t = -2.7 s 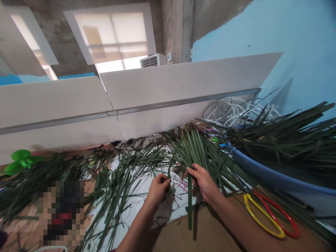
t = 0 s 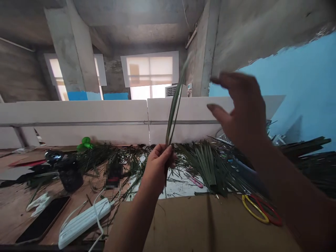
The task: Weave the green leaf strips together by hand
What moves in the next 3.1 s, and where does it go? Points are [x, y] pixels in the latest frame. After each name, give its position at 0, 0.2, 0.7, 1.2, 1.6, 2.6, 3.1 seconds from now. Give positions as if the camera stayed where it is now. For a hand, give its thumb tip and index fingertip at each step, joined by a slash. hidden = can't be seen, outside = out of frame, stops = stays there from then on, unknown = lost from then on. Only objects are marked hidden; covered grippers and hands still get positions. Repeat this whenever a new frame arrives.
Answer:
split green palm leaf strip: [172, 122] [183, 152] outside outside outside outside outside
left hand: [175, 148]/[171, 152] [192, 188]/[187, 193] outside outside outside outside outside
right hand: [208, 106]/[211, 83] [214, 193]/[209, 189] outside outside outside outside outside

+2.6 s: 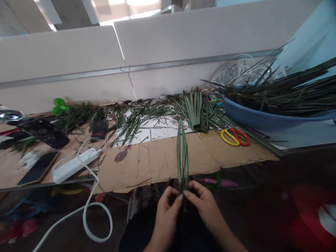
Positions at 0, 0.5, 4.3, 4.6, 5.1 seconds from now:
split green palm leaf strip: [183, 174] [183, 177] [171, 156] [173, 151] [176, 149]
left hand: [185, 195]/[180, 201] [184, 195]/[180, 198] [175, 163]/[172, 164] [176, 159]/[172, 159] [179, 160]/[175, 161]

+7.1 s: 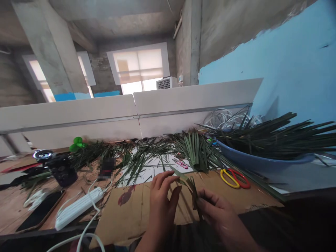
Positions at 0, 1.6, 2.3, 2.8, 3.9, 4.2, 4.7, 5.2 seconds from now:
split green palm leaf strip: [192, 190] [176, 147] [167, 156] [179, 143] [170, 158] stops
right hand: [195, 198]/[193, 200] [172, 137]/[175, 137] [166, 157]/[168, 160] [174, 144]/[175, 144] [169, 158]/[171, 162] [168, 158]/[170, 162] [168, 161]/[170, 163] [170, 165]/[169, 165]

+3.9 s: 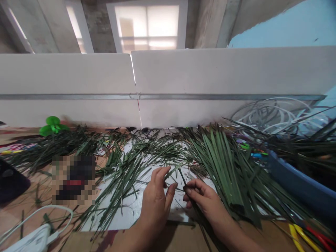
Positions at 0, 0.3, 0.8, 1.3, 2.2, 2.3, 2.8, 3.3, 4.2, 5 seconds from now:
split green palm leaf strip: [187, 188] [186, 189] [184, 183] [186, 187] [177, 188] [177, 188] [175, 190] [181, 187] [191, 185] [192, 185]
left hand: [171, 183]/[170, 169] [171, 183]/[176, 176] [173, 184]/[176, 182] [186, 198]/[180, 194] [170, 182]/[169, 186] [170, 181]/[168, 186] [170, 182]/[166, 188] [177, 180]/[174, 188] [177, 189]/[176, 197] [179, 203]/[177, 208]
right hand: [185, 187]/[186, 189] [183, 189]/[185, 191] [183, 192]/[185, 191] [185, 200]/[182, 196] [181, 197]/[184, 204] [181, 198]/[184, 205] [180, 199]/[181, 205] [183, 191]/[185, 195] [190, 182]/[191, 183] [191, 180]/[192, 183]

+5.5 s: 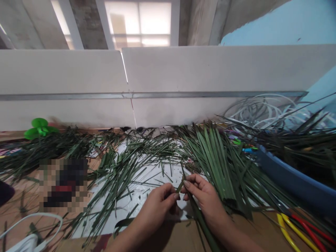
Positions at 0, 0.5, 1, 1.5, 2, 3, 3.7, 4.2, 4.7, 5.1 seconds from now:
split green palm leaf strip: [185, 185] [183, 188] [181, 188] [181, 188] [181, 187] [180, 188] [181, 188] [184, 189] [190, 191] [196, 185]
left hand: [179, 194]/[176, 203] [179, 191]/[179, 193] [179, 189]/[180, 188] [178, 190]/[179, 189] [179, 191]/[181, 187] [177, 192]/[177, 193] [178, 191]/[178, 193] [187, 193]/[183, 191] [190, 195]/[179, 194] [173, 177]/[171, 174]
right hand: [184, 181]/[185, 183] [181, 184]/[183, 188] [179, 187]/[181, 193] [178, 188]/[181, 192] [179, 186]/[181, 191] [182, 187]/[181, 188] [181, 187]/[182, 188] [183, 185]/[185, 187] [192, 183]/[193, 183] [199, 179]/[200, 177]

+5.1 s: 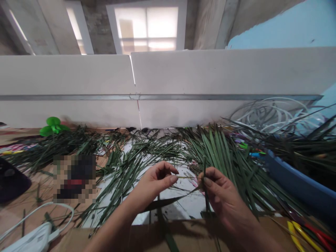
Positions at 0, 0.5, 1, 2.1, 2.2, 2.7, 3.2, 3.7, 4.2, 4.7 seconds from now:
split green palm leaf strip: [201, 185] [201, 180] [199, 176] [190, 178] [191, 178] [193, 175] [189, 172] [189, 173] [187, 187] [185, 187]
left hand: [178, 176]/[176, 173] [158, 163]/[158, 174] [151, 168]/[151, 170] [184, 171]/[189, 180] [183, 174]/[186, 180] [179, 184]/[173, 179] [187, 170]/[188, 177] [188, 172]/[184, 172] [186, 184]/[184, 172] [185, 185]/[179, 178]
right hand: [204, 179]/[205, 177] [212, 170]/[213, 167] [204, 175]/[205, 176] [194, 179]/[195, 181] [195, 177]/[196, 179] [199, 173]/[200, 175] [194, 177]/[195, 179] [194, 177]/[194, 178] [189, 188]/[191, 190] [188, 188]/[191, 190]

